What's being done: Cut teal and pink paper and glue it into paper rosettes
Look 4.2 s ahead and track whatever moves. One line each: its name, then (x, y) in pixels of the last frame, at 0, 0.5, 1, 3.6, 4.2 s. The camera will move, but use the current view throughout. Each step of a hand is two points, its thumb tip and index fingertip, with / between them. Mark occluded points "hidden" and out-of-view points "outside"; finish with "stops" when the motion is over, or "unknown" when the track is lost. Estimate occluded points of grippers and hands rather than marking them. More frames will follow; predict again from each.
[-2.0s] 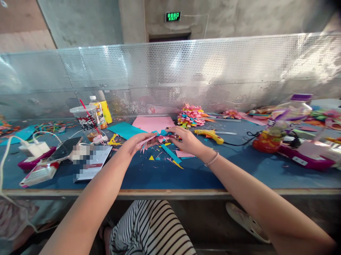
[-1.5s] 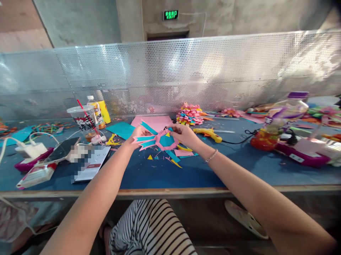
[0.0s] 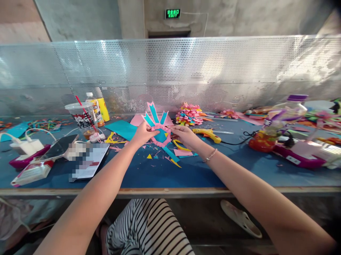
pink and teal paper rosette: (160, 135) (160, 132) (160, 128) (157, 145) (154, 145)
yellow hot glue gun: (208, 134) (208, 134) (208, 134) hidden (186, 117)
right hand: (170, 130)/(168, 131) (170, 133)/(169, 123) (167, 134)/(167, 127) unknown

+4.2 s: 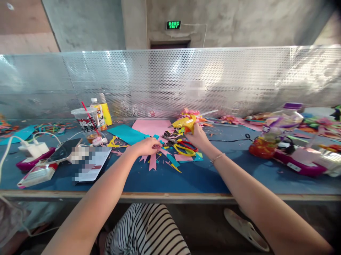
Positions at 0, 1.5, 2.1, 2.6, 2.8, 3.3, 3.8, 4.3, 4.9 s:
yellow hot glue gun: (185, 123) (169, 135) (174, 132) (187, 126) (187, 126) (197, 124) (211, 124) (218, 135) (221, 135)
left hand: (158, 150)/(162, 149) (154, 139)/(152, 143) (157, 144)/(154, 147) (153, 149)/(160, 151) (152, 147)/(158, 148) (152, 146)/(156, 150) (150, 145)/(154, 149) (159, 149)/(155, 141) (148, 140)/(152, 137)
right hand: (186, 133)/(189, 127) (176, 140)/(177, 137) (179, 138)/(182, 132) (188, 133)/(193, 126) (188, 133)/(193, 125) (191, 133)/(200, 126) (203, 131)/(213, 126) (216, 136)/(222, 131) (209, 133)/(209, 128)

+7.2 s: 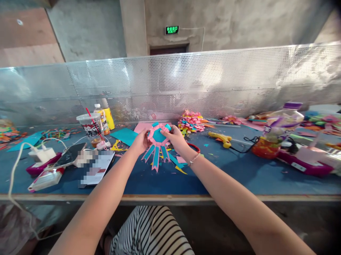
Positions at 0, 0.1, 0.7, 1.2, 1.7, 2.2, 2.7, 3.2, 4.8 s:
pink and teal paper rosette: (158, 137) (162, 136) (158, 133) (180, 123) (156, 147) (156, 143) (156, 144) (155, 149) (155, 149)
yellow hot glue gun: (222, 140) (222, 140) (222, 140) (222, 140) (222, 140) (222, 140) (222, 140) (222, 140) (214, 123)
small teal paper bow: (161, 126) (164, 125) (159, 123) (173, 113) (162, 123) (152, 133) (150, 134) (151, 137) (149, 134)
teal paper strip: (176, 161) (176, 161) (176, 161) (176, 161) (176, 161) (176, 161) (175, 138) (165, 136) (154, 137)
left hand: (148, 126)/(153, 132) (153, 128)/(155, 132) (155, 133)/(151, 128) (148, 137)/(147, 136) (151, 145)/(149, 139) (152, 140)/(152, 131) (152, 138)/(151, 132) (154, 133)/(155, 136) (153, 136)/(149, 134)
right hand: (161, 130)/(166, 128) (164, 129)/(168, 127) (164, 133)/(166, 127) (182, 123)/(182, 123) (166, 150)/(166, 144) (170, 158)/(166, 154) (176, 136)/(173, 134) (171, 136)/(165, 132) (213, 133)/(212, 129)

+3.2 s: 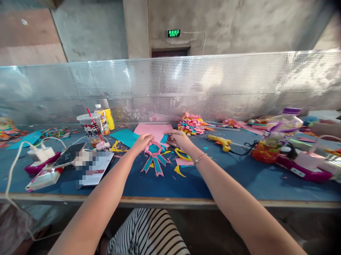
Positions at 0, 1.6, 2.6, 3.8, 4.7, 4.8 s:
yellow hot glue gun: (222, 142) (214, 126) (175, 132) (195, 142) (203, 145) (203, 145)
small teal paper bow: (151, 138) (149, 136) (153, 135) (153, 134) (160, 140) (160, 140)
teal paper strip: (165, 139) (153, 138) (158, 140) (158, 140) (164, 146) (163, 146)
left hand: (153, 134)/(154, 138) (153, 138)/(149, 135) (157, 138)/(153, 140) (156, 136)/(152, 137) (162, 143)/(160, 143) (161, 142)/(159, 141)
right hand: (170, 138)/(165, 134) (212, 135)/(212, 132) (177, 137)/(181, 132) (192, 142)/(198, 137) (165, 142)/(168, 144) (164, 144)/(167, 145)

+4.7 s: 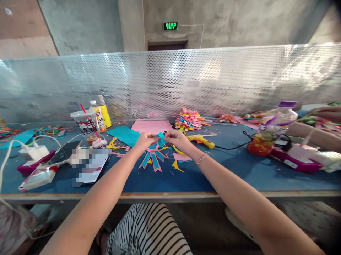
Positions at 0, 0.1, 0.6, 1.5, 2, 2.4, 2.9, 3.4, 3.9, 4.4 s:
yellow hot glue gun: (201, 140) (201, 140) (201, 140) (201, 140) (201, 140) (198, 139) (186, 122) (173, 127) (172, 127) (175, 126)
small teal paper bow: (158, 136) (158, 136) (157, 135) (159, 135) (158, 133) (151, 129) (146, 129) (150, 130) stops
teal paper strip: (161, 142) (160, 141) (160, 141) (162, 140) (161, 140) (155, 135) (151, 134) (154, 136) stops
left hand: (160, 138)/(158, 139) (159, 138)/(157, 137) (158, 137)/(157, 137) (161, 137)/(159, 136) (161, 136)/(156, 138) (155, 132)/(150, 134) (151, 130)/(146, 133) (154, 132)/(149, 136) stops
right hand: (163, 138)/(166, 140) (162, 139)/(165, 141) (160, 139)/(164, 141) (164, 137)/(165, 139) (165, 136)/(166, 138) (197, 140)/(200, 140) (187, 131)/(191, 123) (175, 133)/(179, 130) (176, 133)/(178, 131) (178, 132)/(181, 128)

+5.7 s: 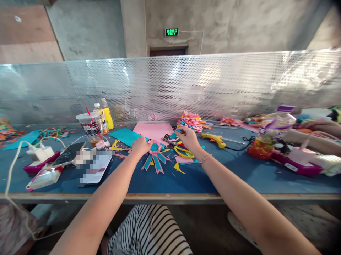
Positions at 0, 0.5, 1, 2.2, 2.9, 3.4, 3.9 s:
pink and teal paper rosette: (154, 148) (157, 145) (166, 143) (172, 148) (171, 148) stops
small teal paper bow: (178, 131) (181, 127) (185, 126) (174, 135) (172, 136) stops
left hand: (153, 143)/(147, 140) (153, 145)/(153, 137) (162, 143)/(159, 129) (168, 148)/(165, 134) (167, 147)/(166, 135) (166, 146)/(165, 135) (165, 144)/(164, 136)
right hand: (176, 132)/(175, 132) (180, 130)/(179, 129) (185, 125)/(187, 125) (176, 133)/(178, 132) (175, 141)/(172, 136) (176, 133)/(173, 136) (175, 140)/(171, 136)

